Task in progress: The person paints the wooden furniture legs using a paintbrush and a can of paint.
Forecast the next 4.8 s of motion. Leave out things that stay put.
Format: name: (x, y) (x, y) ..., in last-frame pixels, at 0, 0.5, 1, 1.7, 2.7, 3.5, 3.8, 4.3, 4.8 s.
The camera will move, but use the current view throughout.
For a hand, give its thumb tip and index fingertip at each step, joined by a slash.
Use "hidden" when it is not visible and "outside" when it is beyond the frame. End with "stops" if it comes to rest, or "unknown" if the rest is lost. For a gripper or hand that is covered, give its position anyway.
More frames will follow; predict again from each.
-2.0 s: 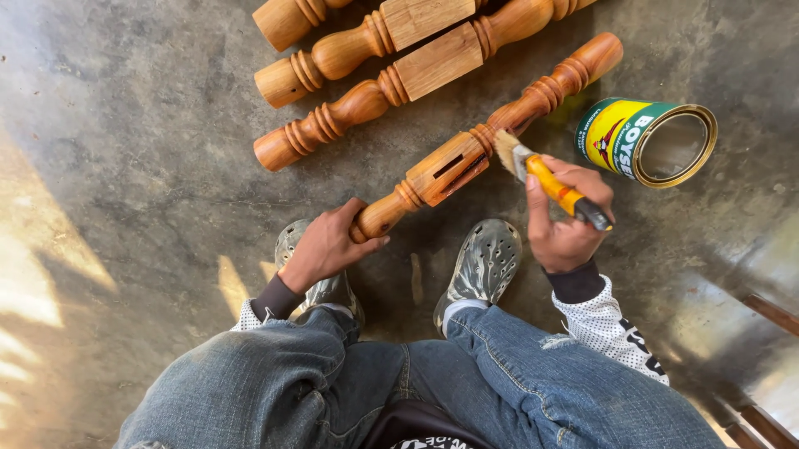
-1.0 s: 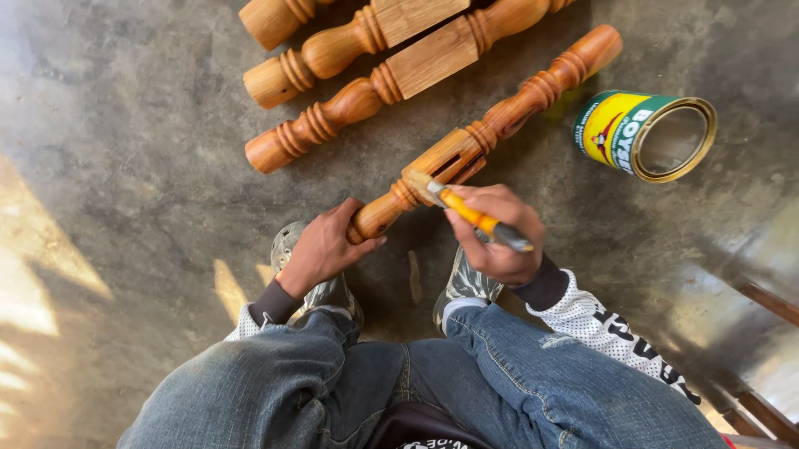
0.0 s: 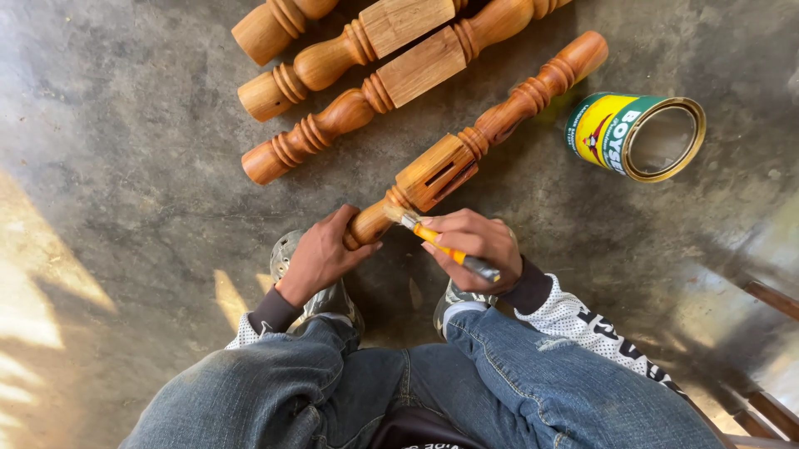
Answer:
paintbrush with yellow handle: (437, 239) (429, 245) (508, 189) (532, 198) (445, 242) (525, 175) (535, 172) (555, 169) (555, 173)
reddish turned wooden leg: (446, 166) (446, 163) (440, 163) (446, 163) (447, 164) (447, 166) (444, 162) (445, 156) (436, 144)
left hand: (373, 250)/(356, 220) (373, 248)/(355, 218) (372, 247)/(355, 217) (365, 246)/(347, 213) (361, 243)/(348, 212) (360, 245)/(349, 212) (362, 243)/(349, 205) (364, 246)/(343, 212) (362, 248)/(342, 215)
right hand: (428, 242)/(435, 241) (429, 248)/(426, 251) (482, 185)/(509, 182) (508, 189)/(533, 194) (435, 242)/(436, 245) (504, 170)/(521, 171) (510, 167)/(534, 173) (529, 163)/(556, 172) (528, 170)/(553, 178)

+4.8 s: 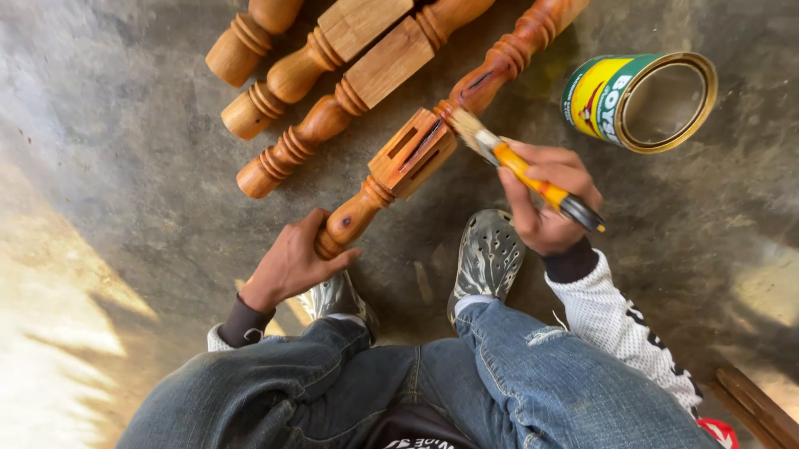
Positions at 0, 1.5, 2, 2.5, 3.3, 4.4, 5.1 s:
paintbrush with yellow handle: (524, 168) (524, 191) (474, 212) (478, 220) (503, 231) (531, 238) (434, 203)
reddish turned wooden leg: (418, 148) (400, 156) (452, 130) (443, 126) (435, 125) (435, 134) (440, 129)
left hand: (352, 256)/(333, 226) (316, 247)/(357, 261) (392, 249)/(373, 217) (380, 233)/(387, 237) (370, 233)/(387, 240) (363, 247)/(343, 216) (373, 240)/(356, 204)
right hand: (497, 167)/(522, 173) (502, 188)/(528, 194) (446, 210)/(473, 210) (460, 216)/(478, 224) (481, 232)/(504, 235) (508, 237)/(528, 240) (421, 206)/(427, 210)

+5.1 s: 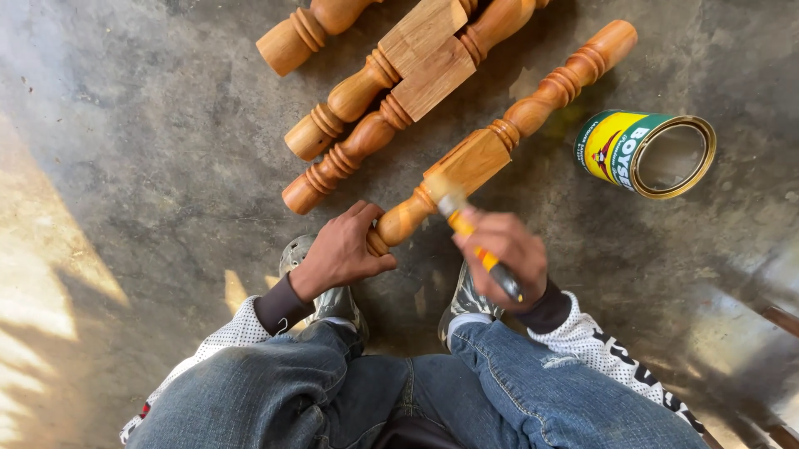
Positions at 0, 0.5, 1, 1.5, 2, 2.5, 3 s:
paintbrush with yellow handle: (469, 236) (554, 240) (568, 227) (568, 218) (568, 218) (614, 218) (797, 310)
reddish turned wooden leg: (473, 162) (469, 165) (471, 168) (467, 176) (466, 177) (431, 171) outside
left hand: (393, 261)/(379, 223) (376, 251)/(365, 217) (379, 249)/(366, 214) (371, 249)/(357, 224) (371, 249)/(357, 219) (354, 270)/(340, 254) (302, 189)/(281, 147)
right hand: (455, 237)/(462, 242) (532, 233)/(553, 239) (542, 219)/(567, 226) (544, 210)/(568, 219) (543, 208)/(567, 217) (591, 226)/(631, 223) (776, 312)/outside

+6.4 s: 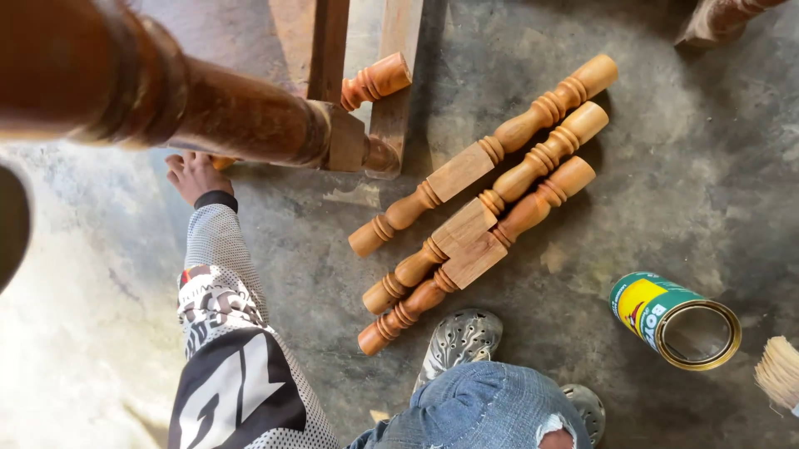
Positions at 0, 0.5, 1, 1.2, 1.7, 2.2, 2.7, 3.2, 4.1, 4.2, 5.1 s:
paintbrush with yellow handle: hidden hidden outside outside outside (760, 384) (732, 356) (731, 355) (771, 387) outside (586, 339)
reddish turned wooden leg: (306, 115) (299, 124) (337, 147) stops
turned wooden leg: (476, 258) (476, 258) (476, 258) (476, 258) (503, 273) (475, 304) (492, 305) (491, 304) (498, 305) (497, 306) (521, 303)
left hand: (212, 174)/(211, 158) (230, 183)/(207, 153) (373, 290)/(359, 274) (420, 344)/(400, 307) (442, 352)/(426, 324) (445, 398)/(430, 373) (461, 396)/(448, 374) (461, 395)/(449, 373) (466, 397)/(454, 373) (465, 396)/(453, 374) (468, 401)/(459, 368)

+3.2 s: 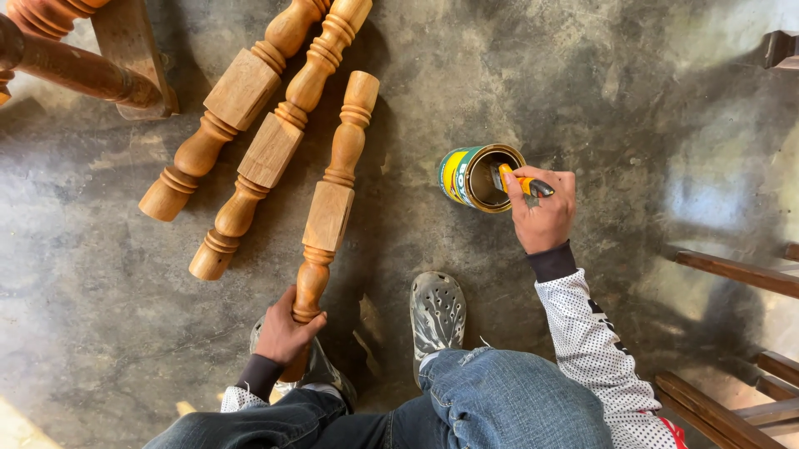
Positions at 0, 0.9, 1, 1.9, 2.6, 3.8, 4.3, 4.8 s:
paintbrush with yellow handle: (518, 182) (540, 192) (564, 199) (396, 208) (373, 213) (368, 232) (379, 191) (393, 169)
turned wooden leg: (327, 217) (332, 216) (331, 217) (355, 205) stops
left hand: (328, 317)/(311, 302) (331, 317)/(315, 300) (330, 317)/(314, 302) (335, 320)/(318, 293) (338, 321)/(321, 293) (335, 319)/(319, 290) (336, 317)/(320, 288) (337, 319)/(310, 289)
right hand: (508, 172)/(514, 176) (533, 189)/(535, 184) (562, 201)/(562, 193) (376, 215)/(385, 204) (358, 214)/(362, 209) (354, 233)/(354, 231) (362, 192)/(369, 188) (375, 170)/(381, 166)

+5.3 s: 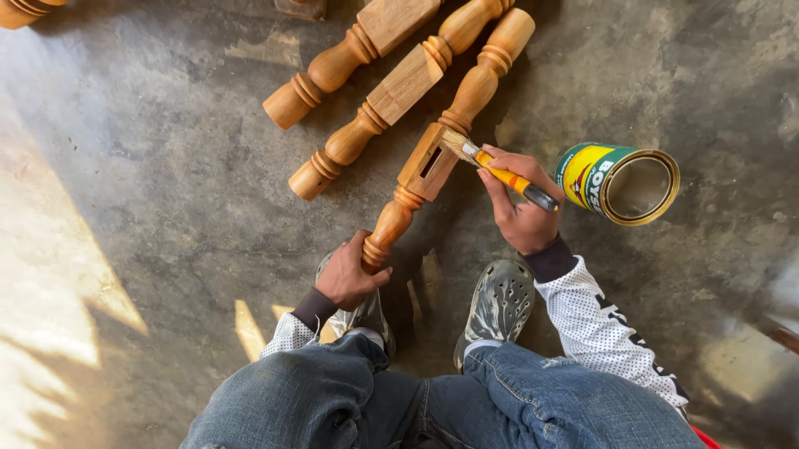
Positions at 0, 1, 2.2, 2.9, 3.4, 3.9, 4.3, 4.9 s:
paintbrush with yellow handle: (499, 171) (461, 230) (510, 149) (450, 202) (464, 196) (455, 200) (479, 181) (482, 156)
right hand: (478, 167)/(490, 166) (445, 230)/(452, 228) (493, 147)/(506, 146) (449, 210)/(444, 206) (457, 198)/(452, 194) (439, 198)/(443, 197) (460, 174)/(470, 175) (470, 155)/(477, 157)

